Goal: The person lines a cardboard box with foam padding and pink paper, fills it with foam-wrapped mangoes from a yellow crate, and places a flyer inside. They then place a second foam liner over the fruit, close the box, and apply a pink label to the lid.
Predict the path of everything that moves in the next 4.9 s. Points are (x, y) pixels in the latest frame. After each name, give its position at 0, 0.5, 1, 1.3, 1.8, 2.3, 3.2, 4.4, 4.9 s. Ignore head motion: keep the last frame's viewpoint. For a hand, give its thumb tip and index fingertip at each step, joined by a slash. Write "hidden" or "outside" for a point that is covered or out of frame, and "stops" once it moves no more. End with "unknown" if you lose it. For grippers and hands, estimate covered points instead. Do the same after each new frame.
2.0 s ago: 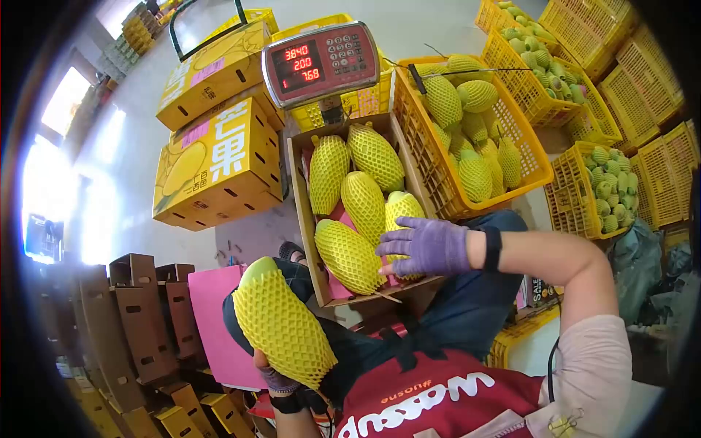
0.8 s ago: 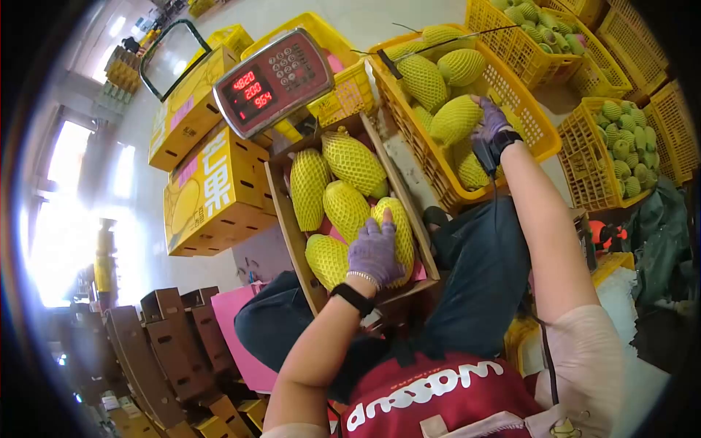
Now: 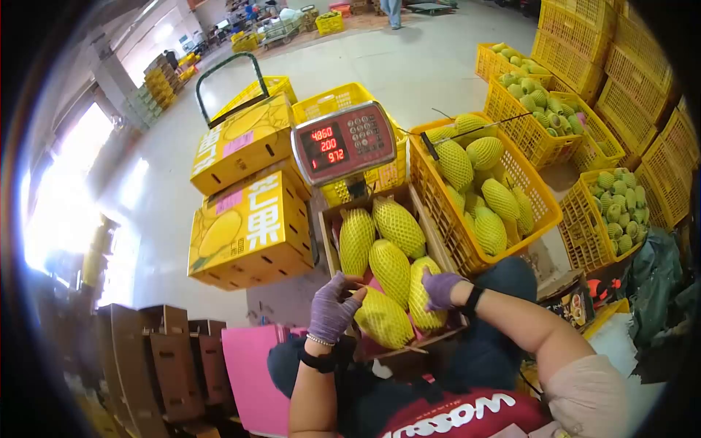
pink paper sheet: (255, 378) (255, 378) (255, 378) (255, 378) (255, 378) (255, 378) (253, 382) (375, 301) (363, 291)
left hand: (366, 291)/(360, 279) (341, 378)/(321, 361) outside outside (397, 267)/(401, 247) (329, 429)/(330, 409) (271, 341)/(267, 343) (389, 345)/(393, 326) (328, 316)/(322, 302)
right hand: (427, 308)/(427, 269) (425, 301)/(428, 272) (507, 304)/(501, 290) (493, 302)/(486, 291) (452, 223)/(451, 223) (472, 257)/(469, 254) (452, 305)/(459, 291) (408, 304)/(417, 254) (413, 254)/(424, 270)

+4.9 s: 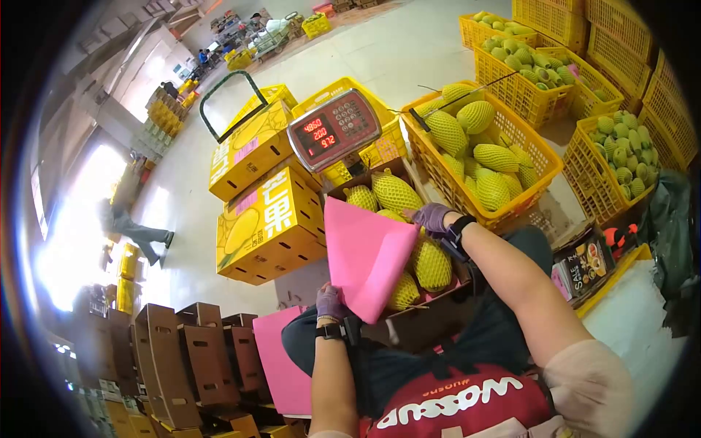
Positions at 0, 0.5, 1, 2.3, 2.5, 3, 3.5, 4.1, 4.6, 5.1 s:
pink paper sheet: (365, 254) (388, 247) (391, 245) stops
dark SALE flyer: (584, 265) (584, 265) (584, 265) (584, 218) (479, 258) (370, 250) (386, 255) (399, 263) hidden hidden
white foam net liner: (624, 318) (624, 318) (624, 318) (624, 318) (624, 318) (624, 318) (625, 340) hidden (361, 254) (384, 232)
left hand: (340, 285)/(333, 273) (333, 254)/(324, 233) (354, 246)/(351, 234) (431, 251)/(427, 238) (494, 259)/(490, 244) (355, 251)/(344, 232) (382, 262)/(375, 232) (412, 293)/(424, 269) (401, 286)/(403, 271) (399, 285)/(394, 252)
right hand: (405, 213)/(421, 229) (447, 270)/(435, 248) (460, 255)/(458, 234) (585, 249)/(585, 241) (512, 306)/(510, 298) (618, 332)/(625, 338) (631, 390)/(627, 395) (666, 335)/(669, 338) (426, 238)/(433, 234) (433, 259)/(443, 242)

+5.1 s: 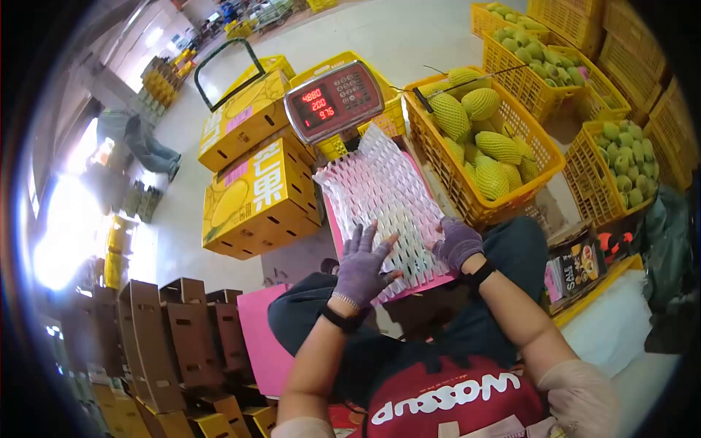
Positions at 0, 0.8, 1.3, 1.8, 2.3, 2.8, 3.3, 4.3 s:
white foam net liner: (383, 214) (368, 229) (375, 223) (372, 232) (374, 228) (375, 226) (390, 228) hidden
yellow mango-print box lid: hidden outside outside outside outside hidden (166, 226) (399, 207)
left hand: (394, 271)/(392, 235) (373, 293)/(373, 256) (368, 291)/(373, 259) (195, 359)/(181, 352) outside unknown
right hand: (431, 246)/(442, 229) (426, 232)/(433, 220) (434, 227)/(432, 213) (427, 237)/(430, 224) (429, 243)/(432, 228) (425, 242)/(433, 225) (436, 236)/(444, 228) (449, 216)/(449, 212)

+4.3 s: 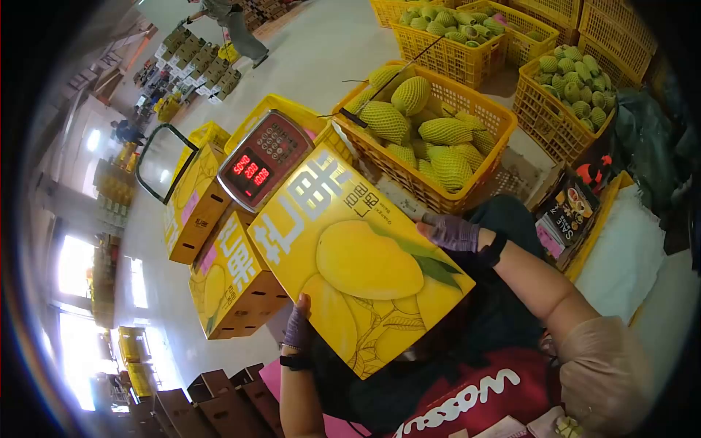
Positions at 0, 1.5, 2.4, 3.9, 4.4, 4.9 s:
yellow mango-print box lid: (356, 257) (359, 259) (364, 255) (372, 257) (357, 257) (357, 257)
pink label: (549, 239) hidden hidden (547, 232) (465, 309) (441, 337)
left hand: (299, 297)/(315, 290) (351, 311)/(313, 297) (313, 254)/(285, 243) (373, 317)/(359, 295) (461, 310)/(450, 294) (410, 315)/(412, 318)
right hand: (415, 236)/(415, 227) (427, 276)/(437, 244) (400, 255)/(409, 209) (551, 209)/(548, 205) (459, 283)/(464, 268) (408, 307)/(413, 296)

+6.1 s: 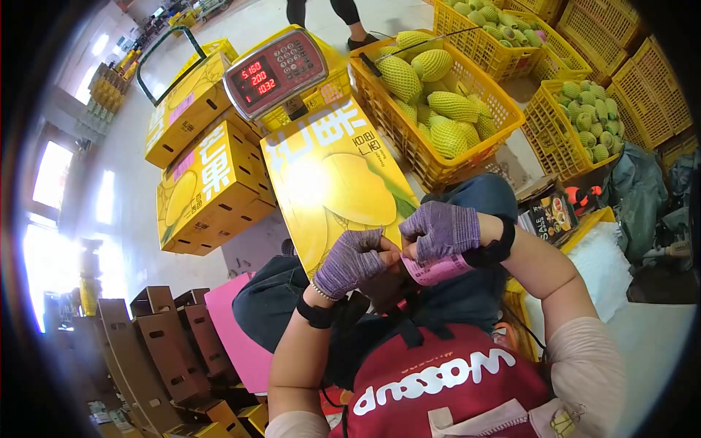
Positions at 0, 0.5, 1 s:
pink label: (436, 266) (391, 294) hidden
left hand: (398, 257)/(397, 260) (386, 264)/(389, 272) (352, 250)/(364, 254)
right hand: (413, 254)/(411, 253) (399, 277)/(387, 261) (366, 258)/(355, 244)

